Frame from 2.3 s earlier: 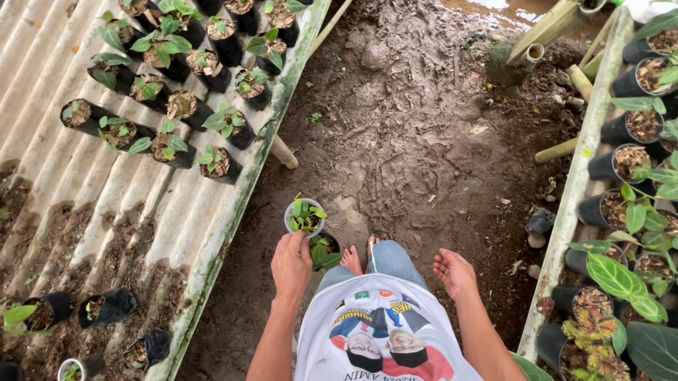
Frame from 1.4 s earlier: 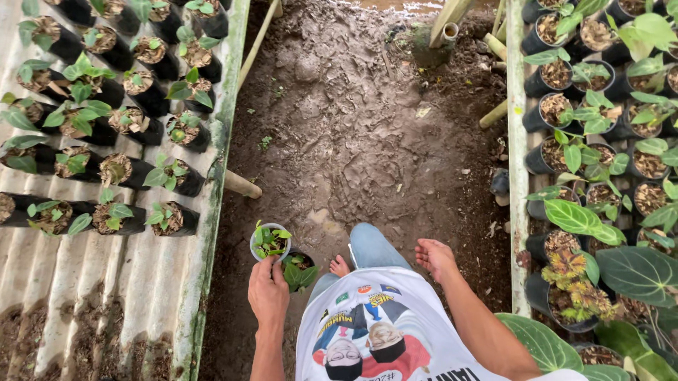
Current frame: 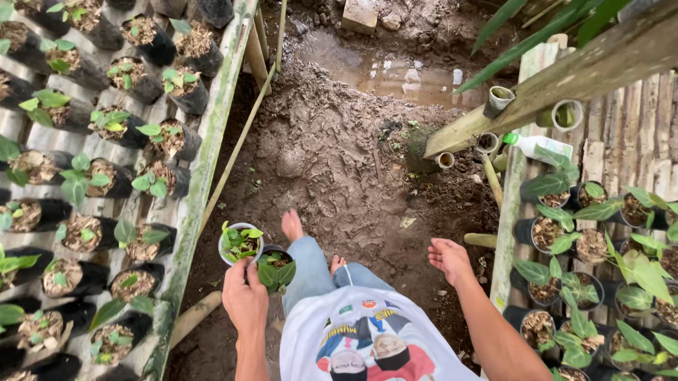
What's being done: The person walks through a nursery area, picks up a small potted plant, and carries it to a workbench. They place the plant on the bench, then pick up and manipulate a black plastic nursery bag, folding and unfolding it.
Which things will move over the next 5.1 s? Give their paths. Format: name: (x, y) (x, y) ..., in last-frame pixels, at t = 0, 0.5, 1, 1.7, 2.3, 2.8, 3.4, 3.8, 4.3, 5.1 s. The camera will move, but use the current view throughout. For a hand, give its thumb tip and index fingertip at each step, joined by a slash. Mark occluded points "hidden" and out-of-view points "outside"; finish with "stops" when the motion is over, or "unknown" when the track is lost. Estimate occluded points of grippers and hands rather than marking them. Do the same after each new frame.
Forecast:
clear plastic cup with seedling: (240, 244) (212, 105) outside outside outside outside outside outside outside outside
small black pot with leafy plant: (275, 269) (241, 135) (262, 23) outside outside outside outside outside outside outside
left hand: (251, 265)/(248, 258) (217, 124)/(216, 120) (245, 4)/(245, 0) outside outside outside outside outside outside outside
right hand: (435, 240)/(431, 241) (422, 116)/(418, 121) (402, 158)/(397, 163) (434, 70)/(428, 73) (457, 33)/(452, 37) outside outside outside outside outside

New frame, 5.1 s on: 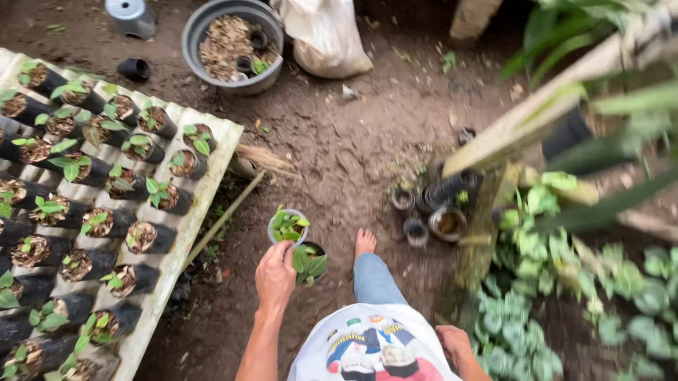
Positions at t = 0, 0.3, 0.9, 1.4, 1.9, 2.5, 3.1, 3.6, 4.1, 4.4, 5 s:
clear plastic cup with seedling: (288, 228) (272, 185) (230, 129) (195, 38) outside outside outside outside outside outside outside
small black pot with leafy plant: (309, 260) (303, 204) (263, 135) (225, 45) outside outside outside outside outside outside outside
left hand: (290, 250)/(289, 244) (281, 202)/(279, 197) (243, 137)/(240, 135) (205, 48)/(202, 46) outside outside outside outside outside outside outside
right hand: (429, 315)/(426, 320) (419, 156)/(416, 161) (374, 93)/(373, 98) (375, 90)/(368, 95) outside outside outside outside outside outside outside

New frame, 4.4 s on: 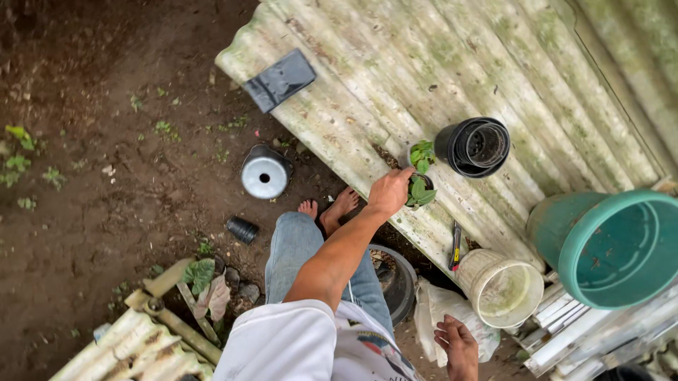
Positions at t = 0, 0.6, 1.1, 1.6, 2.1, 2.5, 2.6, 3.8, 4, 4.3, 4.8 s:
small black pot with leafy plant: (420, 190) (426, 205) stops
stack of small black pots: (242, 230) (242, 230) (242, 230) (242, 230) (242, 230) (242, 230) (242, 230) (242, 230) (242, 230) (241, 247) (236, 209)
left hand: (405, 181)/(412, 168) (264, 248)/(262, 240) (231, 284)/(236, 291) (289, 223)/(290, 219) (306, 223)/(302, 216) (291, 218)/(285, 208) (287, 222)/(281, 214) (312, 278)/(303, 286) (324, 277)/(314, 285) (334, 283)/(327, 287) (307, 279)/(295, 279)
right hand: (448, 316)/(443, 313) (423, 265)/(422, 261) (354, 226)/(363, 232) outside (275, 331)/(263, 326) outside outside (271, 255)/(258, 248) (265, 260)/(239, 253) (253, 250)/(231, 249) (238, 203)/(236, 204)

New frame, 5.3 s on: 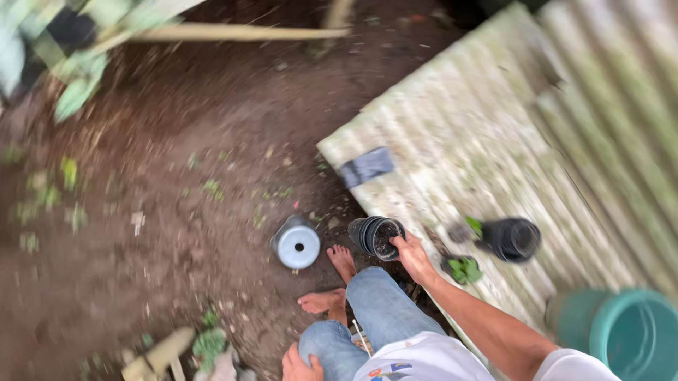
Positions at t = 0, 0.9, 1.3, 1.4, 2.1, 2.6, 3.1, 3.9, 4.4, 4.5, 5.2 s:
stack of small black pots: (376, 237) (539, 245) stops
left hand: (314, 346)/(291, 331) (314, 295)/(300, 275) (296, 329)/(280, 317) (300, 328)/(284, 317) (312, 321)/(316, 325) outside outside outside outside outside (318, 339)/(305, 337)
right hand: (393, 238)/(386, 232) (570, 255)/(548, 254) (571, 266)/(565, 269) (573, 267)/(579, 271) (388, 242)/(393, 258) (417, 231)/(416, 228) (405, 257)/(413, 266) (351, 245)/(352, 246) (351, 180)/(354, 174) (349, 176)/(355, 167) (358, 181)/(363, 180)

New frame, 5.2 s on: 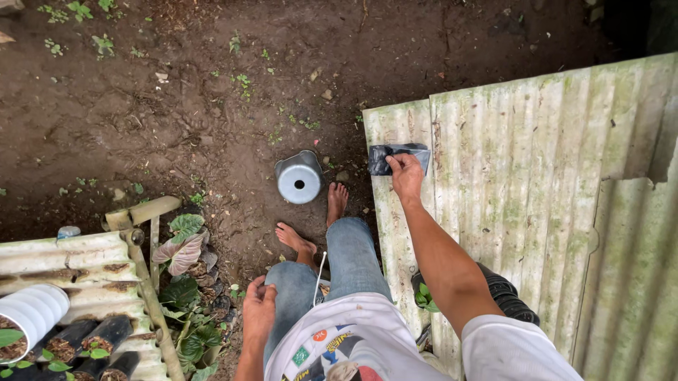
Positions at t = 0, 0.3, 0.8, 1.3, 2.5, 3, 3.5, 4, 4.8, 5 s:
bundle of black nursery bags: (398, 159) (400, 160) (386, 184) (378, 196) (378, 313) (387, 320) (399, 333) outside outside (422, 366)
left hand: (274, 282)/(265, 271) (281, 259)/(272, 249) (383, 198)/(361, 188) (356, 216)/(357, 201) (354, 300)/(368, 287) (378, 319)/(388, 301) (393, 331)/(404, 314) (433, 380)/(438, 369) (415, 375)/(431, 370) (418, 361)/(435, 356)
right hand: (387, 156)/(394, 156) (398, 157)/(399, 161) (398, 190)/(400, 196) (386, 218)/(387, 214) (360, 315)/(372, 309) outside outside outside outside outside

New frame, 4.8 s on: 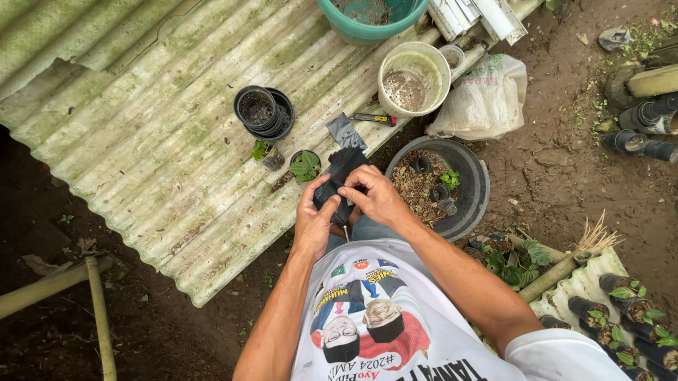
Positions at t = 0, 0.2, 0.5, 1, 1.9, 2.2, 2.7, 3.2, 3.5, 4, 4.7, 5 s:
bundle of black nursery bags: (341, 183) (331, 190) (313, 199) (318, 197) (325, 191) (309, 192) (314, 188) (334, 183) (334, 182) (332, 181) (317, 192) (316, 190)
single black nursery bag: hidden (362, 160) (389, 152) (348, 141) (348, 141) (348, 141) (348, 141) (348, 141) (348, 141) (348, 141) hidden hidden
single black nursery bag: hidden hidden hidden hidden (345, 183) (388, 140) (336, 144) stops
single black nursery bag: hidden hidden hidden hidden hidden hidden hidden hidden hidden hidden (358, 133) (341, 134)
left hand: (338, 200)/(330, 180) (325, 203)/(316, 185) (304, 212)/(294, 196) (304, 205)/(300, 193) (319, 195)/(312, 183) (298, 200)/(292, 189) (301, 199)/(294, 189) (302, 186)/(316, 177) (318, 188)/(318, 177) (334, 195)/(323, 178) (312, 204)/(297, 191) (301, 202)/(295, 189)
right hand: (342, 194)/(349, 190) (373, 159)/(378, 160) (388, 144)/(393, 140) (364, 155)/(366, 143) (351, 171)/(354, 171) (386, 129)/(387, 132) (374, 136)/(377, 136) (334, 208)/(330, 185) (337, 187)/(339, 182) (333, 190)/(335, 180) (366, 127)/(374, 121) (358, 137)/(374, 117)

